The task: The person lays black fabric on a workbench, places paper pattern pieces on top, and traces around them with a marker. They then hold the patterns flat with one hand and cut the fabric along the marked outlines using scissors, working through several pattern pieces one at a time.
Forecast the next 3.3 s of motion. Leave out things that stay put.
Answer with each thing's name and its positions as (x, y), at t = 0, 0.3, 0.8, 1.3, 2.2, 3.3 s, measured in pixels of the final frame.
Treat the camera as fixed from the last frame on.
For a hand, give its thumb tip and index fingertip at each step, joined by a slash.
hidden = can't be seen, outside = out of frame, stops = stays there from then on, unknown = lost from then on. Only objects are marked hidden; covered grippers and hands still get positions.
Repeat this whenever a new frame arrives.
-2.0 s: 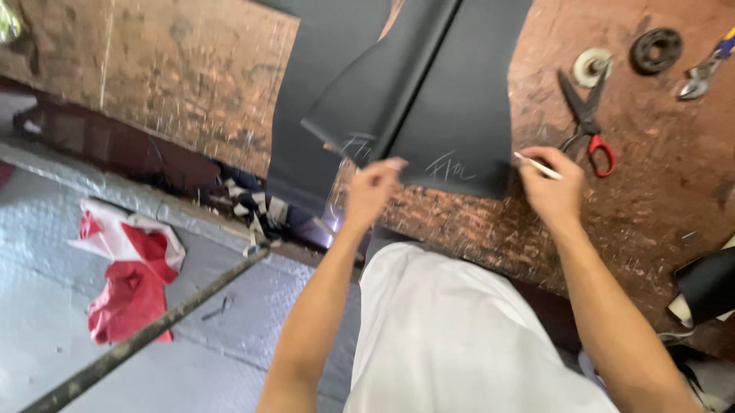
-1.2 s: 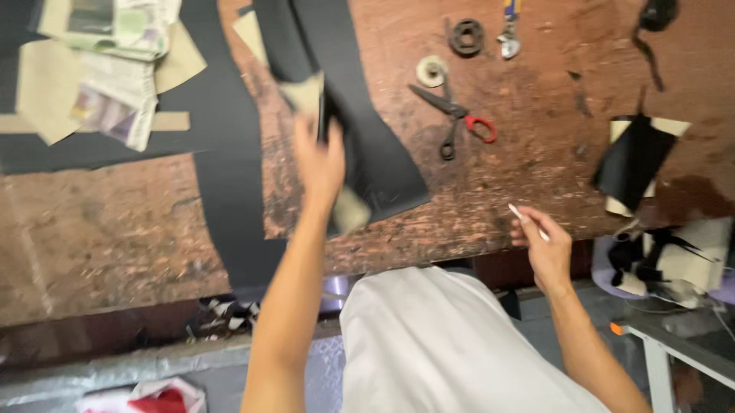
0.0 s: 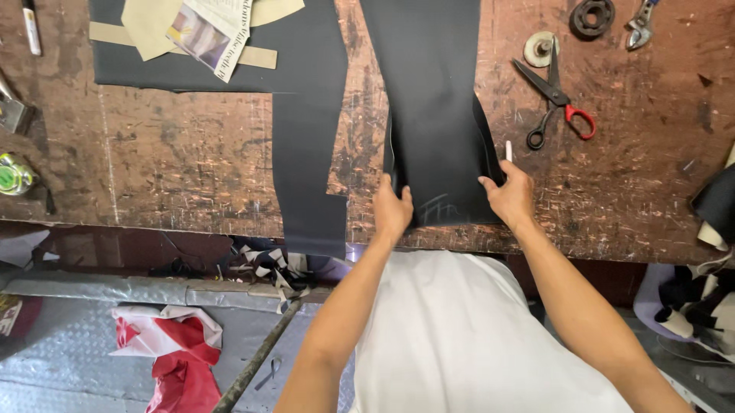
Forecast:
black hourglass-shaped fabric panels with beige backing: (431, 98) (434, 98) (430, 85) (422, 87) (445, 104) (505, 75)
white marking pencil: (509, 153) (527, 154) (535, 135) (527, 134) (633, 129) (716, 119)
left hand: (407, 185)/(390, 177) (409, 174)/(394, 165) (408, 162)/(391, 154) (399, 161)/(385, 155) (424, 185)/(398, 180) (480, 219)/(462, 201)
right hand: (482, 180)/(497, 167) (496, 169)/(509, 170) (499, 161)/(510, 142) (490, 155)/(501, 142) (622, 149)/(626, 138) outside

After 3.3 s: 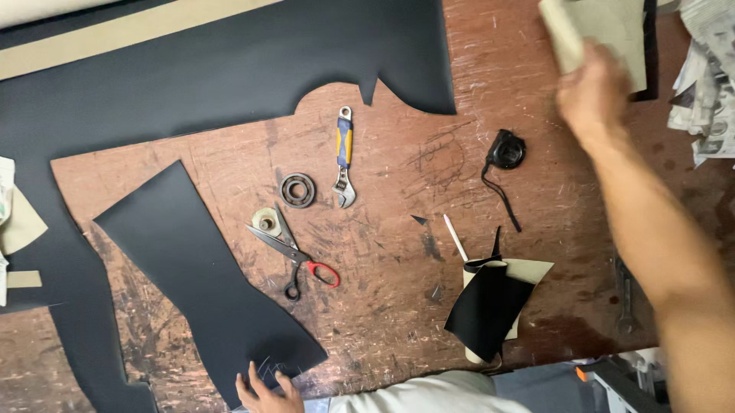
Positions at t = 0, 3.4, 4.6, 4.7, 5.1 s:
black hourglass-shaped fabric panels with beige backing: (209, 281) (222, 247) (217, 288) (210, 299) (198, 309)
folded beige and black fabric piece: (599, 40) (558, 153) stops

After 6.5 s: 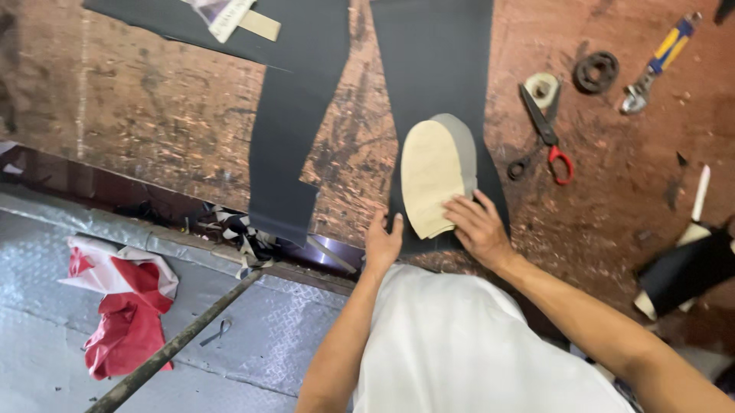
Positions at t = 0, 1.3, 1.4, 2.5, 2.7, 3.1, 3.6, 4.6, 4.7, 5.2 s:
black hourglass-shaped fabric panels with beige backing: (439, 98) (438, 102) (438, 100) (450, 100) (450, 99) (441, 116) (434, 114) (430, 123) (429, 139) (425, 152)
stack of oval beige and grey fabric pieces: (439, 176) (437, 186) (438, 184) (447, 29) (440, 27) (440, 43) (439, 39) (396, 135) (393, 187) (407, 206)
left hand: (401, 218)/(393, 213) (434, 237)/(433, 230) (435, 235)/(433, 228) (444, 91)/(440, 75) (415, 104)/(411, 79) (395, 138)/(380, 125) (392, 122)/(378, 101) (355, 216)/(364, 210) (357, 219)/(359, 208) (367, 227)/(363, 199)
right hand: (458, 225)/(446, 211) (439, 157)/(441, 124) (440, 157)/(440, 126) (449, 158)/(450, 150) (449, 158)/(450, 148) (448, 173)/(449, 163) (463, 142)/(461, 133) (429, 181)/(406, 155) (410, 221)/(387, 197) (465, 220)/(474, 202)

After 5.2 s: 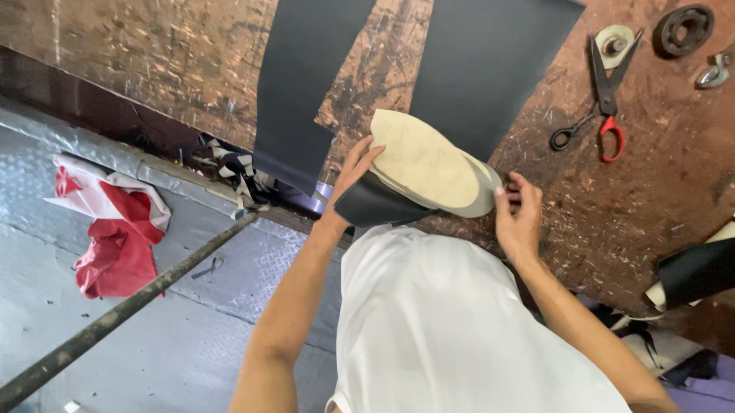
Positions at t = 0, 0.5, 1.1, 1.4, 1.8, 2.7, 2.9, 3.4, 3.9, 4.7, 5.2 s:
black hourglass-shaped fabric panels with beige backing: (471, 103) (474, 106) (469, 106) (470, 106) (470, 104) (452, 154) (460, 141) (461, 138) (491, 54) (445, 76) (633, 190)
stack of oval beige and grey fabric pieces: (432, 165) (437, 165) (433, 164) (435, 161) (502, 158) (427, 125) (425, 110) (422, 71) (418, 31) (413, 17) (644, 120)
left hand: (384, 183)/(384, 151) (390, 193)/(396, 161) (348, 203)/(397, 170) (375, 195)/(400, 181) (412, 87)/(417, 95) (394, 167)/(393, 157) (398, 152)/(395, 129) (401, 127)/(391, 94) (422, 46)/(420, 17) (424, 94)/(410, 82) (575, 167)/(572, 152)
right hand: (493, 188)/(506, 170) (486, 175)/(499, 170) (487, 181)/(497, 165) (453, 234)/(454, 177) (496, 135)/(507, 108) (490, 194)/(494, 174) (497, 188)/(517, 158) (451, 194)/(446, 153) (518, 54)/(505, 36) (455, 60)/(475, 22) (631, 209)/(636, 178)

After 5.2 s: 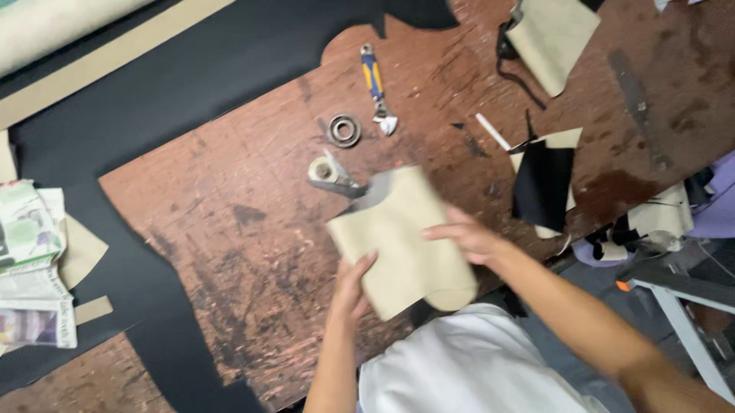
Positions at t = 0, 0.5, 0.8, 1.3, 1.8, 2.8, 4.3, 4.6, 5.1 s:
black hourglass-shaped fabric panels with beige backing: (400, 243) (721, 115) outside (560, 41) (567, 50) (567, 50) (567, 50) hidden hidden
folded beige and black fabric piece: (554, 40) (561, 15) (575, 27) (570, 84) (570, 84) (570, 84) (570, 84) hidden hidden
stack of oval beige and grey fabric pieces: (373, 190) outside outside (516, 58) (540, 52) (540, 52) hidden hidden hidden
curved black and beige fabric pieces: (544, 181) (544, 181) (544, 181) (544, 181) (544, 181) (468, 195) (451, 218) (442, 234) (258, 327)
left hand: (371, 252)/(371, 234) (542, 38)/(520, 46) (571, 62)/(543, 63) (537, 80)/(551, 77) (486, 204)/(474, 207) (395, 256)/(390, 253) (412, 257)/(392, 263) (405, 269)/(389, 258) (206, 372)/(193, 353)
right hand: (429, 235)/(419, 206) outside/(728, 91) outside (587, 36)/(572, 1) (611, 68)/(604, 64) (541, 174)/(557, 151) (477, 202)/(498, 152) (470, 208)/(469, 194) (316, 284)/(317, 261)

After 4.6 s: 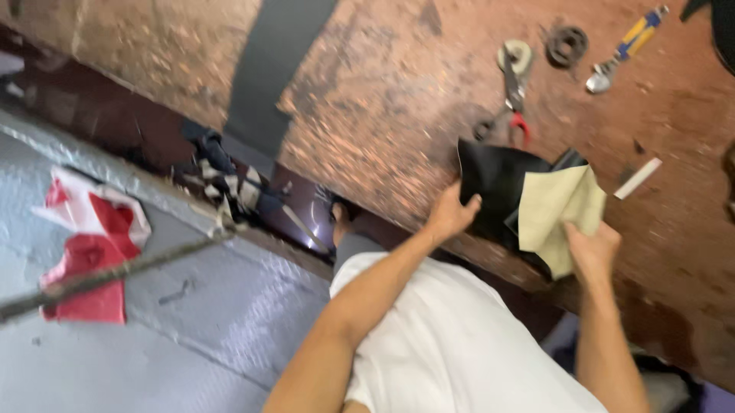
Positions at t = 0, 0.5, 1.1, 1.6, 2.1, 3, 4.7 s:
curved black and beige fabric pieces: (531, 206) (386, 101) (368, 75) (383, 75) stops
large black fabric sheet: (276, 57) (276, 57) (276, 57) (276, 57) (276, 57) outside (275, 70)
left hand: (477, 195)/(474, 179) (307, 76)/(310, 58) (244, 4)/outside outside outside outside (191, 36)/(168, 6)
right hand: (564, 221)/(574, 214) (426, 123)/(443, 113) (403, 53)/(424, 22) outside outside unknown

